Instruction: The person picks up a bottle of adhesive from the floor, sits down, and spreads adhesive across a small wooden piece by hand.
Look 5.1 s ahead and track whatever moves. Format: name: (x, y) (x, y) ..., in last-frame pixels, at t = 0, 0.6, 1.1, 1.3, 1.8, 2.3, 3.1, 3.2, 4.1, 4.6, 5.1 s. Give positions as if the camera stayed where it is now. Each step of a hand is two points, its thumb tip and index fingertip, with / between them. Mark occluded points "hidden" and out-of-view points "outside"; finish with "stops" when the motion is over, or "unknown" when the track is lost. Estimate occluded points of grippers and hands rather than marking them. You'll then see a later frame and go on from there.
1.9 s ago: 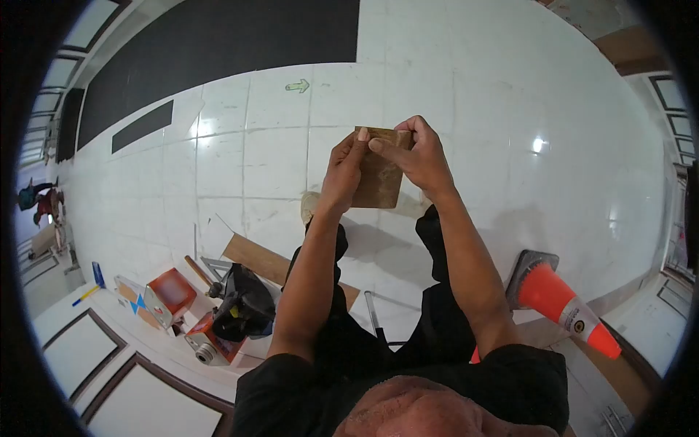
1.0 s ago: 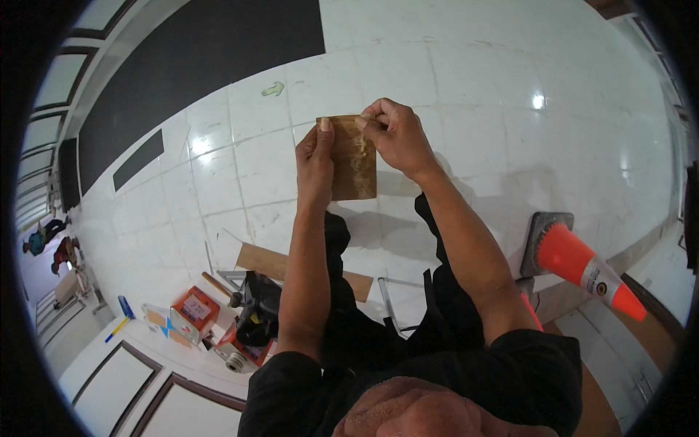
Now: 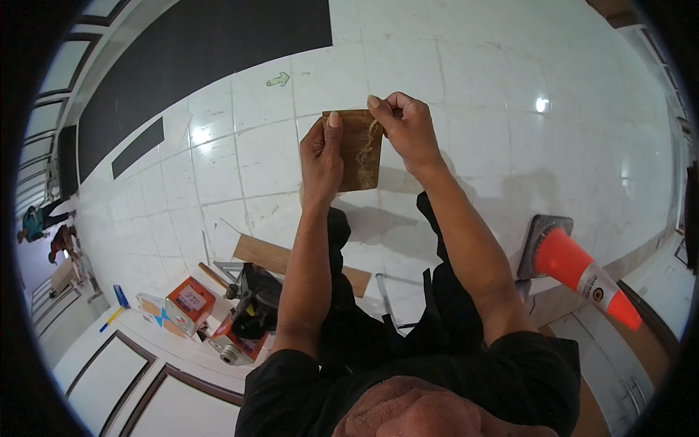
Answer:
small rectangular brown wooden piece: (356, 151) (354, 153) (348, 149) (351, 151) (350, 153) (357, 160) (371, 152) (368, 151) (376, 168) (373, 162) (367, 168)
left hand: (334, 116)/(350, 132) (332, 117)/(348, 132) (318, 115)/(336, 131) (327, 115)/(343, 133) (325, 116)/(342, 131) (333, 125)/(348, 129) (335, 114)/(353, 117) (325, 115)/(339, 114) (336, 143)/(343, 132) (345, 152)/(355, 137) (348, 155)/(354, 141)
right hand: (370, 101)/(375, 118) (368, 106)/(373, 120) (373, 101)/(367, 115) (373, 99)/(372, 117) (362, 114)/(368, 119) (371, 110)/(381, 129) (404, 95)/(387, 114) (413, 91)/(393, 116) (395, 106)/(392, 104) (356, 147)/(365, 122) (351, 137)/(358, 130)

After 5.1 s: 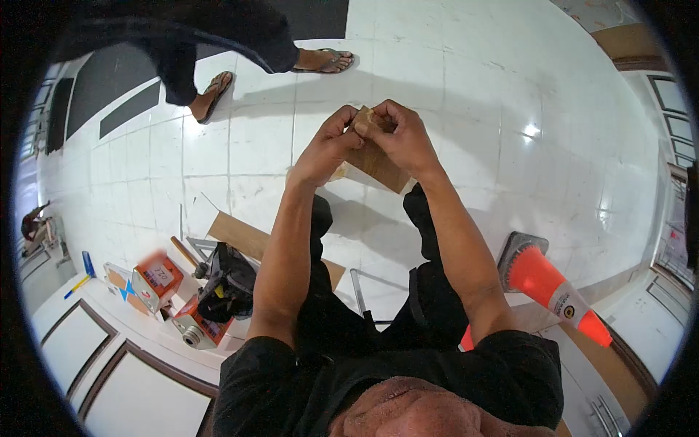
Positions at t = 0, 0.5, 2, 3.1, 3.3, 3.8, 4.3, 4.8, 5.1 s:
small rectangular brown wooden piece: (376, 155) (356, 127) (363, 174) (370, 294) (373, 283) (376, 287) (370, 297) (375, 367) (370, 406)
left hand: (360, 138)/(368, 125) (327, 121)/(332, 105) (329, 174)/(334, 163) (346, 298)/(341, 276) (350, 276)/(344, 257) (347, 294)/(343, 270) (342, 295)/(343, 277) (353, 375)/(343, 350) (296, 407)/(332, 386)
right hand: (365, 122)/(372, 117) (387, 97)/(394, 89) (405, 162)/(398, 142) (407, 286)/(384, 275) (409, 282)/(388, 269) (405, 278)/(389, 258) (403, 293)/(384, 274) (432, 366)/(407, 339) (435, 409)/(410, 373)

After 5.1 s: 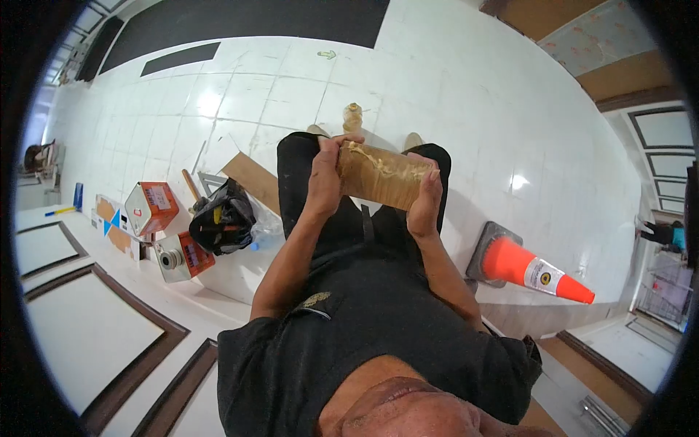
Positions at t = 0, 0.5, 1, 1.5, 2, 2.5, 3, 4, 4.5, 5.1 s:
small rectangular brown wooden piece: (381, 176) (383, 188) (377, 224) (374, 224) (375, 231) (375, 231) (379, 237) (378, 246) (385, 232) (384, 235)
left hand: (331, 138)/(359, 140) (358, 172)/(363, 170) (354, 191)/(366, 195) (353, 191)/(363, 198) (357, 192)/(360, 200) (358, 198)/(360, 199) (363, 208)/(366, 194) (365, 218)/(367, 214) (370, 211)/(375, 208) (366, 210)/(369, 206)
right hand: (435, 170)/(412, 158) (428, 166)/(439, 149) (365, 185)/(377, 175) (371, 189)/(369, 173) (368, 187)/(371, 175) (370, 178)/(375, 178) (383, 185)/(384, 184) (381, 207)/(391, 209) (382, 194)/(391, 205) (380, 212)/(386, 213)

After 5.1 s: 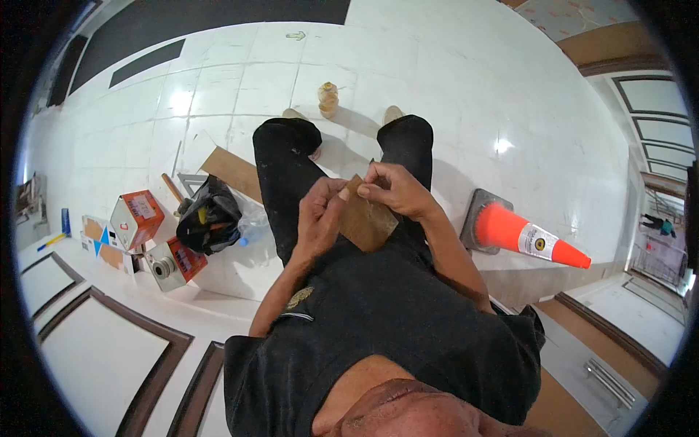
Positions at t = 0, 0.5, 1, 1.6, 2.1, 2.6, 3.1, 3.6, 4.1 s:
small rectangular brown wooden piece: (365, 214) (363, 212) (364, 210) (359, 198) (347, 175) (348, 178) (351, 174) (344, 161) (355, 171)
left hand: (343, 191)/(346, 187) (341, 190)/(346, 186) (342, 190)/(346, 187) (344, 181)/(341, 177) (345, 157)/(347, 151) (352, 160)/(353, 159) (355, 155)/(356, 155) (342, 140)/(344, 141) (350, 143)/(353, 142)
right hand: (359, 191)/(365, 191) (354, 185)/(364, 191) (363, 179)/(365, 188) (373, 173)/(362, 175) (350, 148)/(354, 161) (376, 152)/(363, 169) (370, 159)/(360, 165) (378, 151)/(368, 162) (378, 143)/(377, 146)

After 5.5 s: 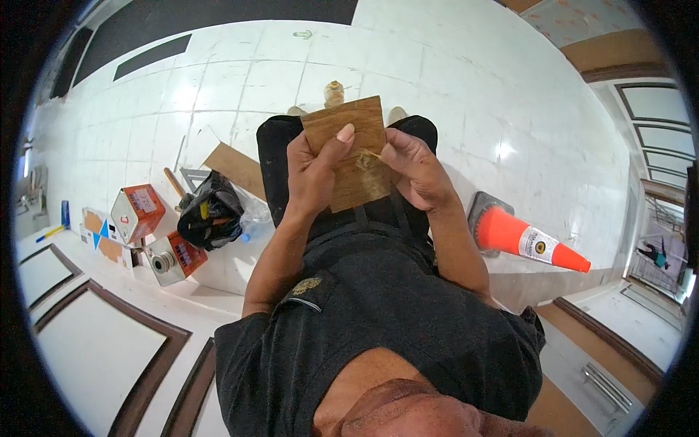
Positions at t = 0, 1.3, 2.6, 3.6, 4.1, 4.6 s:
small rectangular brown wooden piece: (351, 154) (342, 152) (355, 160) (347, 167) (350, 178) (352, 184)
left hand: (345, 129)/(348, 126) (329, 131)/(340, 129) (359, 185)/(355, 154) (328, 170)/(334, 152) (323, 178)/(335, 159) (327, 183)/(344, 164)
right hand: (383, 146)/(367, 135) (351, 162)/(352, 131) (352, 165)/(379, 117) (356, 203)/(355, 172) (361, 222)/(364, 171) (366, 220)/(367, 181)

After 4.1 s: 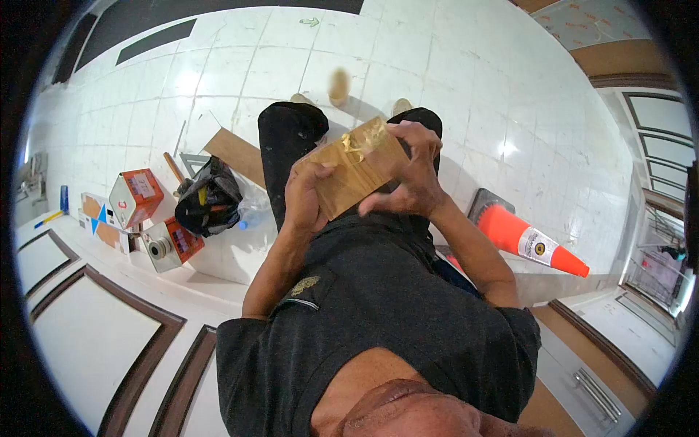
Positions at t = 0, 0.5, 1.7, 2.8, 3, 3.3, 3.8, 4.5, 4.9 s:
small rectangular brown wooden piece: (353, 167) (355, 173) (351, 161) (349, 152) (346, 153) (338, 149) (337, 154) (338, 126) (341, 129)
left hand: (324, 166)/(337, 147) (328, 171)/(347, 153) (328, 178)/(338, 143) (337, 175)/(348, 140) (328, 170)/(338, 136) (317, 166)/(333, 134) (318, 165)/(329, 136) (324, 136)/(334, 119) (320, 133)/(331, 120)
right hand: (362, 213)/(368, 161) (367, 211)/(370, 171) (413, 132)/(400, 91) (346, 125)/(375, 85) (370, 107)/(378, 83) (346, 137)/(370, 84) (335, 152)/(362, 94) (356, 141)/(363, 107) (345, 168)/(351, 145)

